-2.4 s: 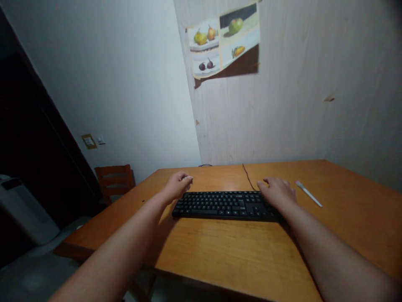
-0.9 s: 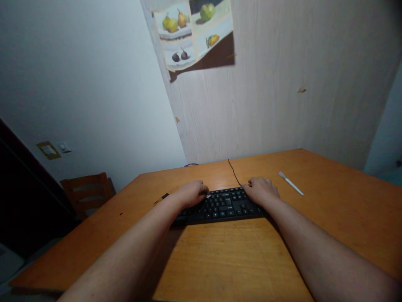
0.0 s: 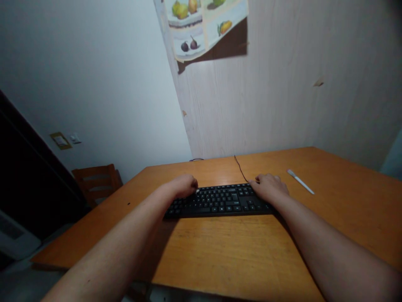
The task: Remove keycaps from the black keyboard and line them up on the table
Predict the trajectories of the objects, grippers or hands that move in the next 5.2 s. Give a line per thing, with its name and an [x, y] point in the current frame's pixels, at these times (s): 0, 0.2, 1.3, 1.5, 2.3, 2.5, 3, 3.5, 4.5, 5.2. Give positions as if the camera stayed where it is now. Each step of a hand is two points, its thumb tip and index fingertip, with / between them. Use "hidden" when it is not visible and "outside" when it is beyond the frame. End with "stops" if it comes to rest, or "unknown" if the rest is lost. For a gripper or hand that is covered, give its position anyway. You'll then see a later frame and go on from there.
white cleaning cloth: [197, 191] [195, 192] [173, 191] [173, 192] [171, 199] [170, 201] [167, 210] [164, 219] [183, 216] [209, 213]
left hand: [193, 192]/[196, 194] [190, 193]/[194, 194] [173, 192]/[173, 194] [173, 195]/[173, 196] [168, 203]/[172, 201] [167, 205]/[171, 203] [164, 213]/[169, 212] [163, 223]/[167, 222] [183, 217]/[185, 217] [206, 215]/[207, 216]

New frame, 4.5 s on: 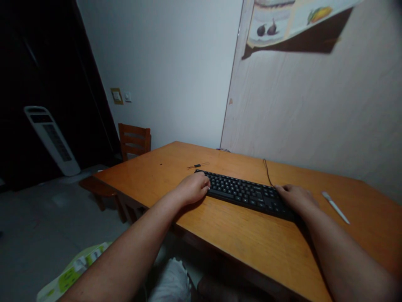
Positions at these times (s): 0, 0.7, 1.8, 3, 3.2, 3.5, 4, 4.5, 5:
white cleaning cloth: [208, 188] [232, 195] hidden hidden hidden hidden hidden hidden hidden
left hand: [208, 189]/[208, 190] [229, 195]/[228, 197] [216, 182]/[216, 184] [205, 175]/[206, 176] [219, 178]/[219, 178] [242, 183]/[242, 182] [247, 184]/[246, 185] [202, 174]/[202, 176] [236, 184]/[235, 186]

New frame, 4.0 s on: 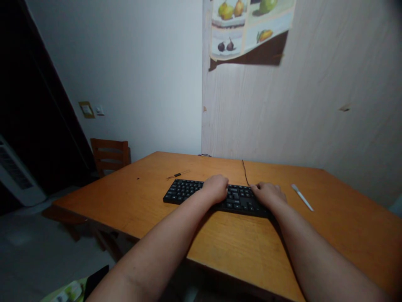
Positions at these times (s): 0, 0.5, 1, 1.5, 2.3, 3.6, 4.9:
left hand: [224, 188]/[225, 189] [181, 184]/[181, 186] [214, 190]/[214, 191] [235, 195]/[235, 196] [175, 190]/[176, 192] [210, 198]/[211, 201] [209, 181]/[206, 184]
right hand: [251, 185]/[255, 189] [251, 185]/[256, 190] [251, 185]/[256, 189] [251, 185]/[256, 189] [251, 186]/[256, 191] [251, 185]/[256, 190] [232, 182]/[227, 176]

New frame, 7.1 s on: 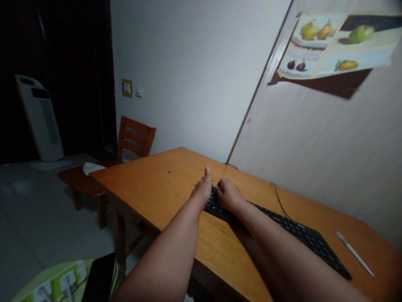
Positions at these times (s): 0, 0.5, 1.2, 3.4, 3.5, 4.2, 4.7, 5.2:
black keyboard: [267, 220] [267, 220] [267, 220] [267, 220] [267, 220] [265, 220] [269, 225] [273, 233]
white cleaning cloth: hidden [234, 209] [295, 234] outside stops
right hand: [218, 188]/[219, 189] [235, 195]/[234, 196] [293, 220]/[291, 222] [349, 240]/[342, 243] [341, 240]/[335, 242] [322, 234]/[311, 223] [329, 236]/[313, 229] [331, 246]/[323, 235]

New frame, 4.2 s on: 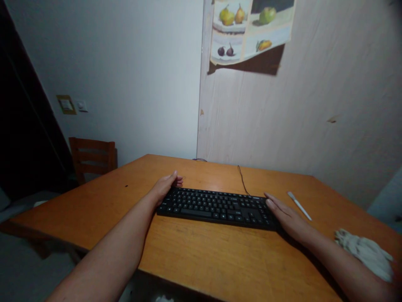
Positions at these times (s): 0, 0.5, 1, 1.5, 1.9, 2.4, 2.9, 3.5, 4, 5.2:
black keyboard: [220, 207] [223, 210] [226, 216] [231, 223] [233, 226] stops
wire keycap puller with black handle: [173, 181] [173, 181] [173, 181] [173, 181] [173, 183] [174, 183] [179, 179] [188, 168] [193, 173] [177, 181]
left hand: [177, 173]/[182, 180] [177, 172]/[185, 181] [179, 174]/[188, 184] [168, 175]/[167, 179] [168, 185]/[167, 187] [168, 186]/[167, 188] [176, 183]/[173, 186] [185, 173]/[182, 174] [191, 176]/[189, 178] [180, 172]/[178, 177]
right hand: [269, 203]/[264, 194] [273, 203]/[266, 199] [276, 210]/[273, 202] unknown

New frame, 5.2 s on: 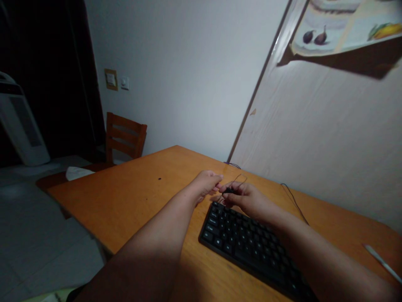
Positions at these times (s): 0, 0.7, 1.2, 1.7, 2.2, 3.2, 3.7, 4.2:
wire keycap puller with black handle: [228, 190] [222, 188] [223, 190] [223, 190] [226, 190] [230, 190] [231, 190] [239, 184]
left hand: [224, 177]/[221, 182] [224, 176]/[219, 185] [224, 176]/[220, 187] [221, 176]/[220, 186] [222, 176]/[222, 186] [216, 170]/[223, 185] [216, 169]/[222, 186] unknown
right hand: [224, 197]/[220, 194] [218, 196]/[217, 198] [218, 196]/[217, 198] [217, 197]/[215, 198] [218, 195]/[217, 197] [216, 194]/[220, 195] [219, 194]/[224, 196] [226, 188]/[228, 192]

